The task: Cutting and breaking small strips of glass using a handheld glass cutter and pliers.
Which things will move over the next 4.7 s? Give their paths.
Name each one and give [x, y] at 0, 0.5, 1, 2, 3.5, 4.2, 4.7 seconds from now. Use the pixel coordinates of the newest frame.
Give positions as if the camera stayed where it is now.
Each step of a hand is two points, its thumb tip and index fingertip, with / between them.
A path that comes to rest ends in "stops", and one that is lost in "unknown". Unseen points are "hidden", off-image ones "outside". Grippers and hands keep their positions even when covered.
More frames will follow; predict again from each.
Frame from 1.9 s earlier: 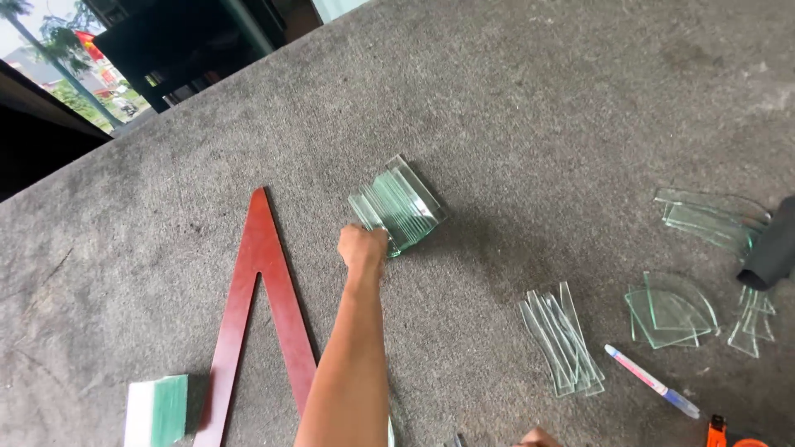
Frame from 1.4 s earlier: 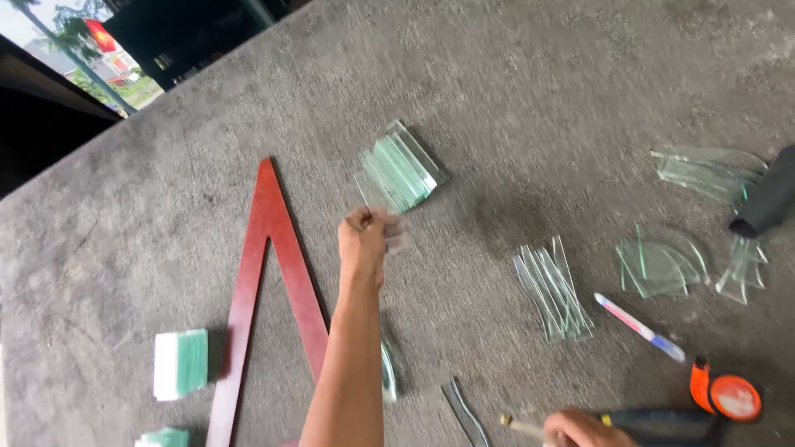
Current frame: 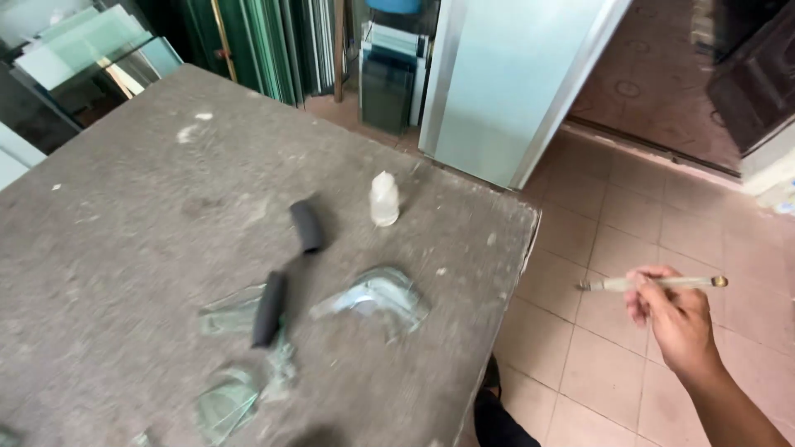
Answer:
glass cutter with brass end: [651, 283] [571, 236] [466, 271] hidden outside stops
right hand: [641, 286]/[626, 286] [565, 233]/[556, 229] [458, 273]/[463, 279] unknown

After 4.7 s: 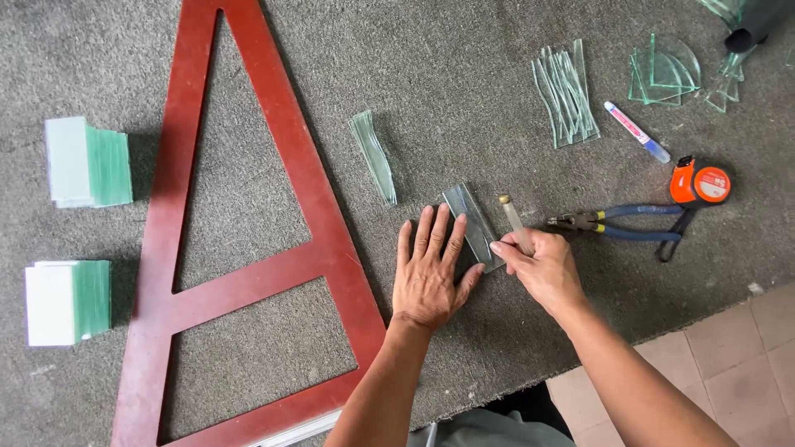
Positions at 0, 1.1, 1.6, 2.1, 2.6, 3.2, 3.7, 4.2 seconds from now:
glass cutter with brass end: [515, 223] [516, 225] [518, 225] [519, 227] [550, 205] [539, 208] [518, 212] [518, 212]
right hand: [497, 252]/[499, 257] [497, 252]/[500, 261] [499, 252]/[501, 259] [499, 252]/[501, 259] [525, 221]/[518, 250] [501, 197]/[501, 197] [484, 199]/[491, 197] [483, 195]/[491, 201]

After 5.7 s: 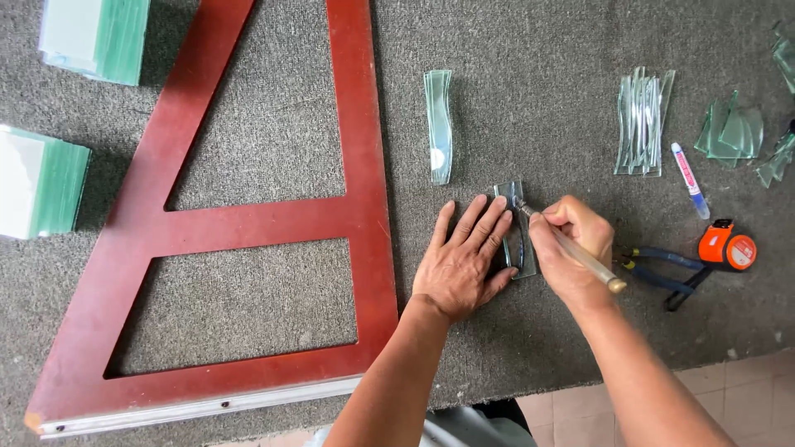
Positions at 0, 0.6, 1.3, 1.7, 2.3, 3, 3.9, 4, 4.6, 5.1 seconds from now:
glass cutter with brass end: [569, 246] [573, 260] [586, 282] [580, 295] [572, 325] [708, 320] [738, 332] [737, 339] [703, 332] [696, 324]
clear glass strip: [513, 231] [510, 230] [512, 228] [511, 228] [509, 227] [523, 232] [555, 291] [583, 297] [615, 302] [616, 304]
left hand: [512, 272]/[507, 210] [510, 273]/[504, 210] [510, 271]/[507, 209] [509, 270]/[505, 209] [509, 271]/[504, 210] [517, 246]/[498, 223] [555, 295]/[554, 304] [593, 308]/[587, 318] [627, 320]/[610, 327] [628, 323]/[610, 330]
right hand: [538, 218]/[541, 230] [539, 234]/[547, 249] [551, 250]/[563, 269] [548, 262]/[555, 282] [542, 285]/[543, 306] [664, 312]/[666, 304] [701, 322]/[658, 324] [698, 324]/[660, 323] [698, 298]/[653, 312] [687, 297]/[647, 309]

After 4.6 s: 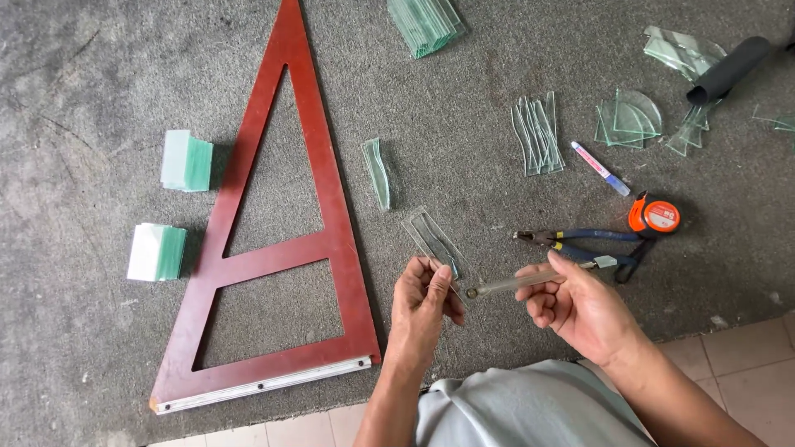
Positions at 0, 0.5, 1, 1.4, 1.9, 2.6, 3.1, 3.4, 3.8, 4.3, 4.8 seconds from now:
glass cutter with brass end: [540, 277] [537, 275] [537, 273] [532, 270] [526, 262] [515, 255] [506, 256] [520, 217] [517, 193] stops
blue-handled pliers: [575, 241] [575, 241] [575, 241] [575, 241] [575, 241] [575, 241] [575, 241] [575, 241] [563, 263] [550, 321] [536, 334]
clear glass strip: [437, 258] [439, 260] [456, 267] [463, 275] [462, 279] [465, 279] [461, 290] [450, 282] [423, 284] [441, 291] [454, 301]
left hand: [446, 268]/[444, 277] [447, 270]/[445, 279] [456, 279]/[452, 288] [465, 287]/[459, 296] [468, 292]/[462, 300] [473, 297]/[468, 304] [469, 301]/[466, 305] [459, 298]/[458, 297] [430, 297]/[435, 304] [446, 313]/[447, 324] [457, 327]/[457, 337]
right hand: [555, 257]/[523, 274] [550, 258]/[521, 273] [548, 249]/[521, 267] [543, 245]/[518, 264] [544, 241]/[521, 256] [538, 236]/[515, 247] [535, 233]/[511, 241] [535, 209]/[522, 218] [594, 281]/[579, 260] [579, 332]/[576, 337] [564, 346]/[562, 355]

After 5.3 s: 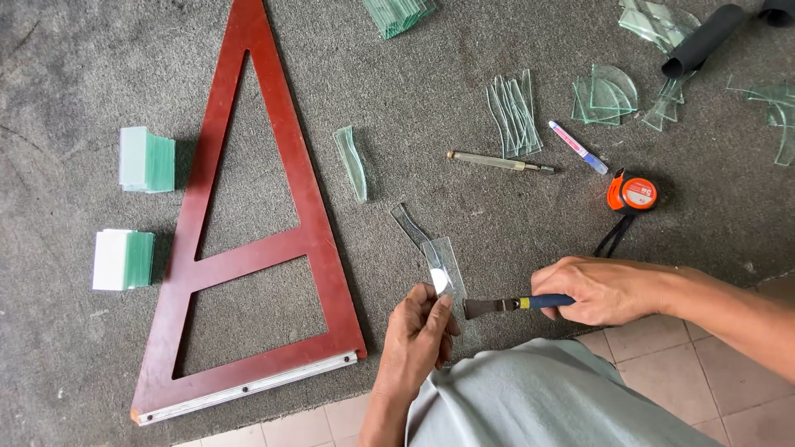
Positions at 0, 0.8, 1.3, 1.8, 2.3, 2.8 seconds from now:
glass cutter with brass end: [501, 163] [501, 163] [501, 163] [501, 163] [501, 163] [482, 199]
blue-handled pliers: [528, 303] [557, 294] [575, 121] [559, 223] [526, 231] hidden
clear glass strip: [446, 278] [420, 273] [362, 207] [343, 156] [350, 160] hidden
narrow wavy glass offcut: hidden [486, 280] [530, 109] hidden hidden hidden
left hand: [450, 298]/[449, 314] [425, 293]/[443, 320] [371, 223]/[377, 228] [345, 168]/[347, 174] [337, 146]/[329, 155] [377, 28]/[357, 40]
right hand: [564, 309]/[563, 319] [583, 302]/[585, 302] [607, 134]/[612, 140] [590, 240]/[573, 232] [514, 192]/[510, 173] [487, 205]/[485, 195]

